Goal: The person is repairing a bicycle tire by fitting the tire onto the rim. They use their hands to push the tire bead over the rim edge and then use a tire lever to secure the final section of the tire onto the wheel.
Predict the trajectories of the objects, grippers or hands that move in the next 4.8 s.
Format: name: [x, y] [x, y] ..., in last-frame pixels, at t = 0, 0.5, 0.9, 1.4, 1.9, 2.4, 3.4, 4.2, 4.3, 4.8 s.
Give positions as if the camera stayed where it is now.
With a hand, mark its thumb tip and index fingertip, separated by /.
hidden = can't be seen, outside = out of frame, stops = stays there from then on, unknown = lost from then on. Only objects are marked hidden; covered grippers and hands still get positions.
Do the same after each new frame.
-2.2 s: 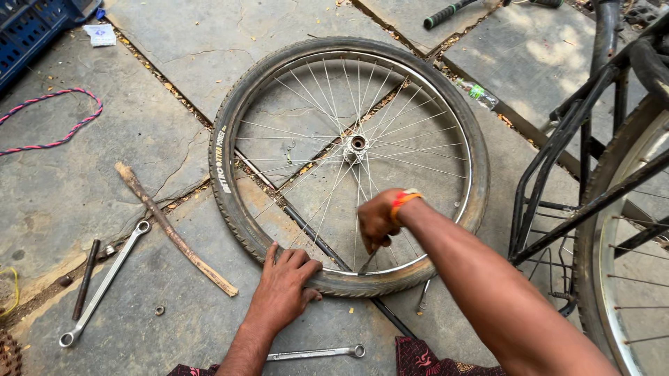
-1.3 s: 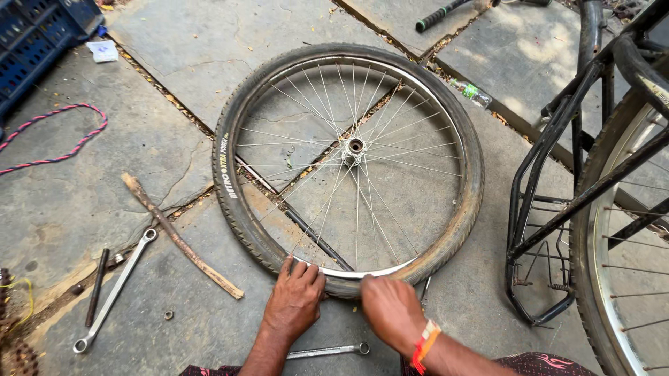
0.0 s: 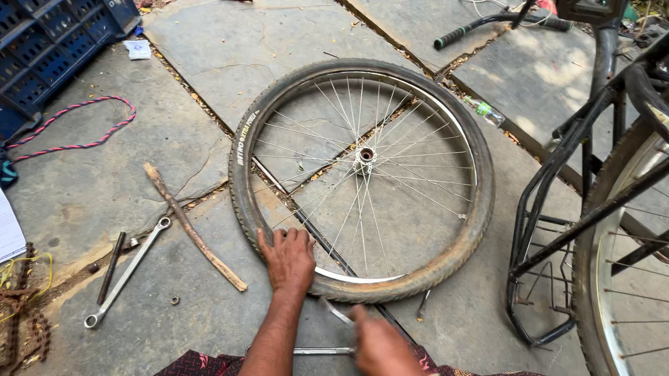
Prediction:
bicycle wheel with tire: [361, 178] [364, 175] [385, 195] [419, 249] stops
metal tire lever: [340, 315] [433, 239] hidden hidden hidden hidden [306, 292] [297, 261] [272, 250] [231, 254]
metal tire lever: [424, 302] [424, 302] [424, 302] [424, 302] [424, 302] [424, 302] [465, 315] [459, 301] [461, 296] [485, 276]
left hand: [312, 240]/[304, 238] [314, 241]/[306, 239] [318, 249]/[309, 246] [337, 310]/[327, 302] outside outside/[352, 373] [297, 304]/[298, 295] [289, 276]/[292, 253] [261, 269]/[265, 246] [227, 273]/[215, 251]
right hand: [369, 335]/[356, 312] [438, 248]/[436, 230] [467, 287]/[464, 270] [436, 322]/[438, 317] [419, 362]/[421, 353] outside [472, 313]/[483, 322] [462, 313]/[465, 315] [465, 310]/[468, 297] [487, 292]/[488, 270]

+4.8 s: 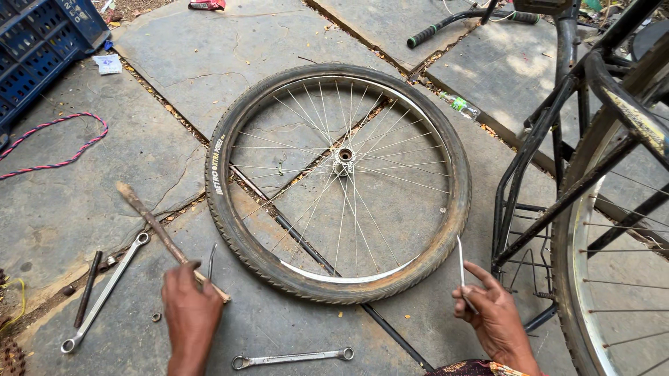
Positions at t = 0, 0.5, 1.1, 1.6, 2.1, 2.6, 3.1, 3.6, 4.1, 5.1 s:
metal tire lever: [211, 265] [232, 289] stops
metal tire lever: [462, 272] [399, 291] [378, 294] [366, 275] [363, 270] [359, 283] [366, 308] [357, 311] [339, 323] [362, 263]
left hand: [208, 284]/[195, 263] [308, 312]/[323, 292] [311, 307]/[303, 274] [324, 318]/[336, 288] [311, 312]/[335, 288] [310, 307]/[337, 288] [310, 309]/[337, 289] [332, 323]/[340, 292] [325, 314]/[325, 288] [286, 299]/[298, 283]
right hand: [465, 287]/[466, 265] [408, 305]/[403, 290] [398, 289]/[388, 284] [376, 258]/[371, 256] [366, 252]/[359, 244] [348, 266]/[359, 267] [387, 318]/[386, 314] [367, 341]/[369, 310] [358, 344]/[354, 325] [371, 251]/[371, 259]

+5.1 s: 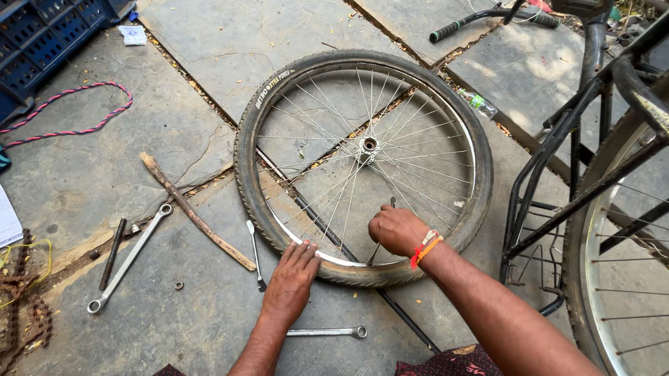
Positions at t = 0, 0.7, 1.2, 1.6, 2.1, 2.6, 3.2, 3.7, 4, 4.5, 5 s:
metal tire lever: [380, 238] [366, 265] [373, 279] [345, 275] [373, 277] [397, 253] [398, 246] [395, 247] [393, 254] [381, 269] [363, 259]
left hand: [304, 270]/[316, 256] [303, 268]/[316, 256] [321, 287]/[343, 256] [333, 292]/[338, 268] [324, 287]/[333, 268] stops
right hand: [386, 231]/[386, 239] [374, 270]/[379, 283] [388, 311]/[384, 286] [342, 314]/[349, 282] [397, 295]/[383, 278] [409, 242]/[410, 246] [407, 239]/[393, 223] [401, 244]/[391, 233] [400, 246]/[402, 247] [396, 282]/[390, 264] [389, 266]/[376, 253]

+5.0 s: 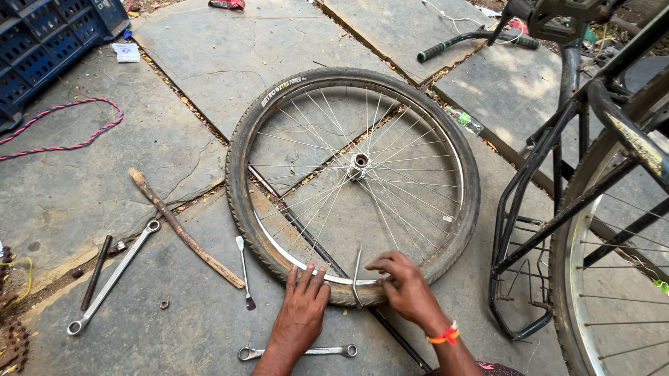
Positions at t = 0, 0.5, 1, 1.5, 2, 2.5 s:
metal tire lever: [356, 277] [345, 281] [397, 254] [385, 252] [385, 255] [388, 295]
right hand: [383, 284]/[370, 270] [357, 273]/[351, 268] [402, 243]/[391, 247] [382, 231]/[379, 242] [381, 257]/[381, 265] [391, 326]/[388, 317]

